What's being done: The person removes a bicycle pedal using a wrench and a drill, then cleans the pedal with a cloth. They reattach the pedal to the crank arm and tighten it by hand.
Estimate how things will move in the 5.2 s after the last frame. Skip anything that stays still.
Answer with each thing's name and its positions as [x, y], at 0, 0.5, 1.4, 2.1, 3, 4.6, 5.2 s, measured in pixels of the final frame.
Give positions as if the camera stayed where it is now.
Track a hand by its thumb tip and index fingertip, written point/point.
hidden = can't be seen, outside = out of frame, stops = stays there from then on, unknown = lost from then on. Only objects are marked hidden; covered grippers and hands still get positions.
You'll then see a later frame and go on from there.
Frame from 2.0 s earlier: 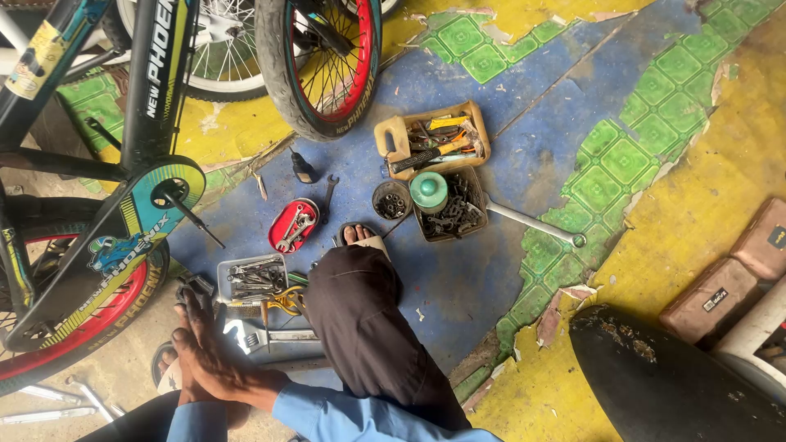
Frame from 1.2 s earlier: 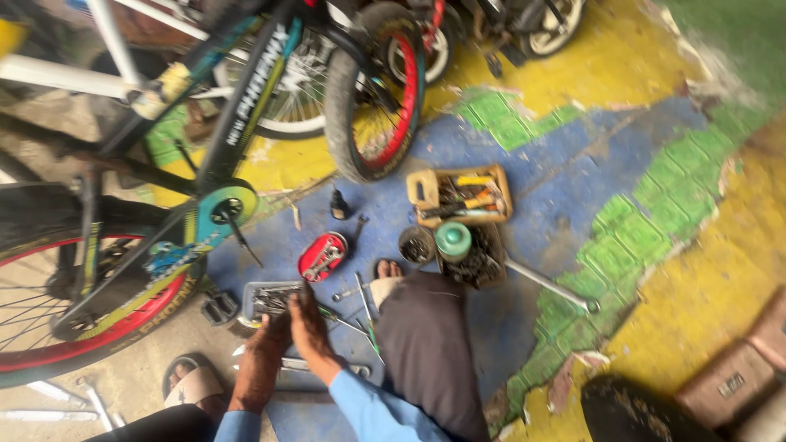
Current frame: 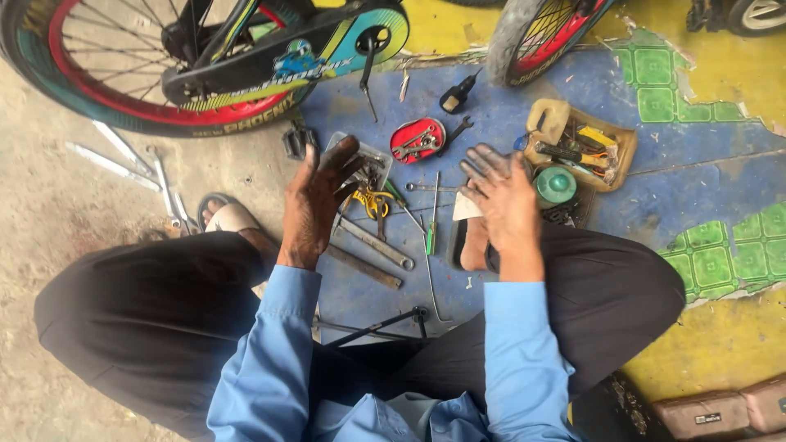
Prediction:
dirty patterned cloth rag: hidden hidden hidden outside outside hidden [276, 44]
left hand: [305, 148]/[351, 141] [286, 155]/[342, 141] [351, 176]/[371, 181] outside/[11, 76] outside outside [335, 89]/[340, 100]
right hand: [522, 154]/[482, 148] [564, 163]/[521, 155] [446, 176]/[429, 182] [255, 55]/[245, 51] outside unknown

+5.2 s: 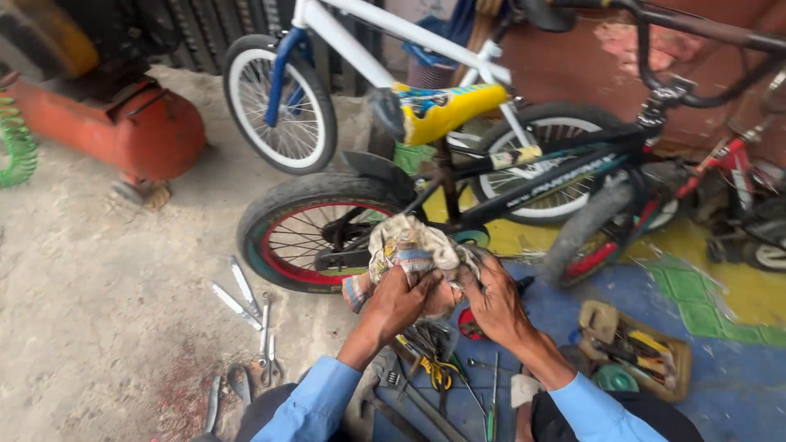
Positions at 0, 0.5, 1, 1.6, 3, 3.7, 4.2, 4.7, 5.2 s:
dirty patterned cloth rag: [411, 252] [500, 303] [498, 306] [476, 360] [457, 351] [475, 251] [464, 246] [461, 247] [457, 246]
left hand: [431, 273]/[429, 277] [489, 298]/[480, 283] [468, 275]/[475, 280] [455, 309]/[473, 313] [477, 360]/[479, 368] [470, 271]/[471, 266] [459, 264]/[459, 265] [455, 265]/[454, 254] [447, 262]/[447, 257]
right hand: [458, 270]/[455, 254] [478, 309]/[469, 297] [464, 323]/[461, 304] [467, 308]/[466, 307] [479, 336]/[469, 343] [522, 283]/[500, 290] [540, 276]/[519, 283] [495, 310]/[496, 312] [454, 307]/[459, 316]

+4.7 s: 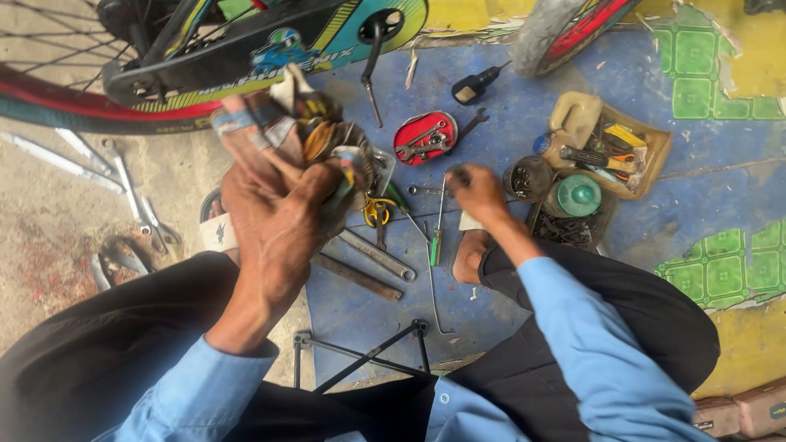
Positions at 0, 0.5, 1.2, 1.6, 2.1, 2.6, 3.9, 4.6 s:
dirty patterned cloth rag: [301, 141] [295, 142] [302, 151] [304, 150] [303, 148] [277, 138] [252, 108] [191, 91]
red oval tin lid with small spanners: [424, 138] [424, 138] [437, 128] [443, 143] [453, 143] [432, 123] [419, 131] [419, 131]
left hand: [328, 164]/[323, 139] [315, 159]/[314, 144] [323, 167]/[324, 155] [332, 171]/[326, 156] [335, 166]/[324, 147] [309, 158]/[302, 148] [283, 144]/[279, 142] [229, 126]/[217, 114]
right hand: [446, 174]/[449, 174] [396, 170]/[406, 179] [418, 160]/[416, 167] [440, 170]/[436, 172] [447, 170]/[443, 170] [416, 154]/[412, 163] [388, 164]/[396, 161] [343, 219]/[353, 195]

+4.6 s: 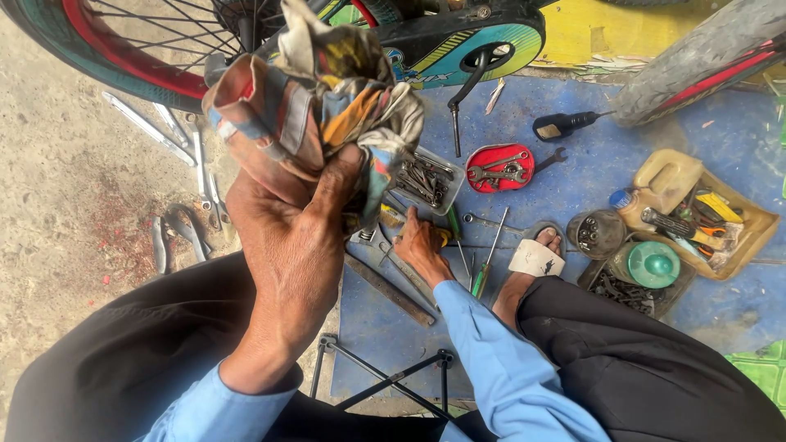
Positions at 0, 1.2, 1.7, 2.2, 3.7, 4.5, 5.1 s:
dirty patterned cloth rag: [317, 113] [278, 132] [366, 190] [422, 270] [450, 155] [460, 160] [466, 153]
yellow-handled wire brush: [391, 215] [361, 280] stops
small silver wrench: hidden hidden hidden [476, 198] [484, 89] [477, 116] hidden
metal pedal spindle: [457, 133] [457, 133] [457, 133] [457, 133] [438, 119] [443, 122] [464, 110]
left hand: [345, 154]/[334, 139] [296, 154]/[292, 133] [347, 159]/[356, 191] [434, 259]/[417, 248] [442, 118]/[437, 113] [447, 116]/[449, 124] [467, 119]/[457, 127]
right hand: [393, 236]/[408, 215] [407, 230]/[415, 218] [404, 230]/[412, 221] [479, 196]/[487, 193] [526, 102]/[525, 86] [511, 124]/[500, 108] [473, 161]/[462, 135]

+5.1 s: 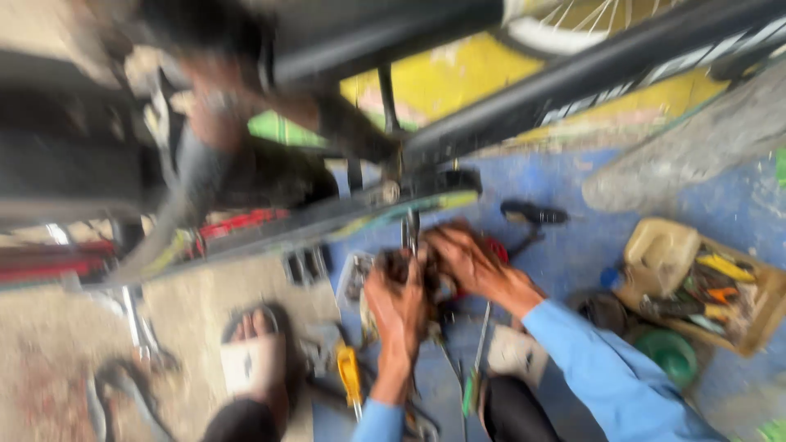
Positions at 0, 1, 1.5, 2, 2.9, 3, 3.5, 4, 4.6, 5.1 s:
dirty patterned cloth rag: [424, 295] [426, 311] [425, 297] [424, 299] [427, 298] [429, 297] [430, 295] [425, 287] stops
metal pedal spindle: [414, 246] [414, 274] stops
left hand: [417, 261]/[410, 264] [401, 255]/[415, 253] [406, 252]/[412, 253] [409, 255]/[407, 250] [411, 255]/[408, 247] [411, 255]/[411, 249] [414, 256]/[411, 251] [411, 256]/[410, 250] [414, 255]/[415, 248] [412, 253]/[417, 252]
right hand: [438, 279]/[421, 257] [415, 241]/[415, 237] [486, 244]/[477, 234] [466, 246]/[452, 238] [484, 248]/[471, 232] [484, 249]/[470, 229] [475, 249]/[459, 235] [470, 242]/[458, 233] [469, 260]/[457, 231] [446, 249]/[431, 241]

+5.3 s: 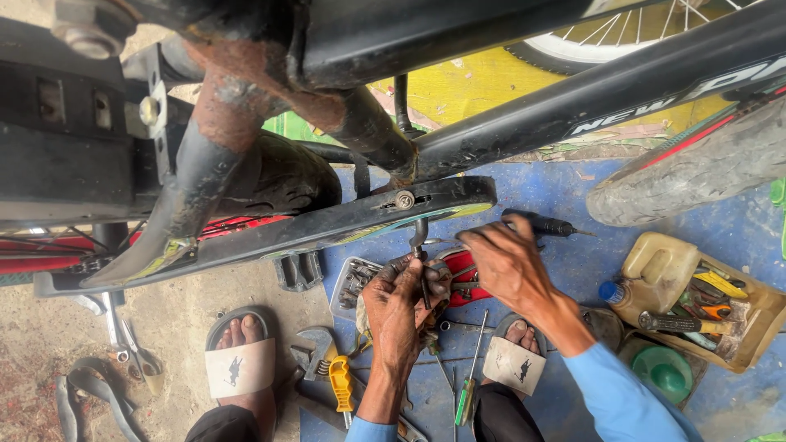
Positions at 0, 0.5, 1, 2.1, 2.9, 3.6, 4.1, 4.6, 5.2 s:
small silver wrench: [445, 243] [440, 249] [441, 245] [446, 246] [427, 249] [449, 248] [446, 244] [434, 245] [439, 249]
right hand: [476, 244]/[462, 237] [483, 269]/[468, 241] [466, 246]/[458, 237] [488, 254]/[471, 234] [438, 261]/[425, 251] [487, 256]/[472, 236] [475, 247]/[465, 235] [450, 251]/[439, 244] [477, 264]/[462, 238]

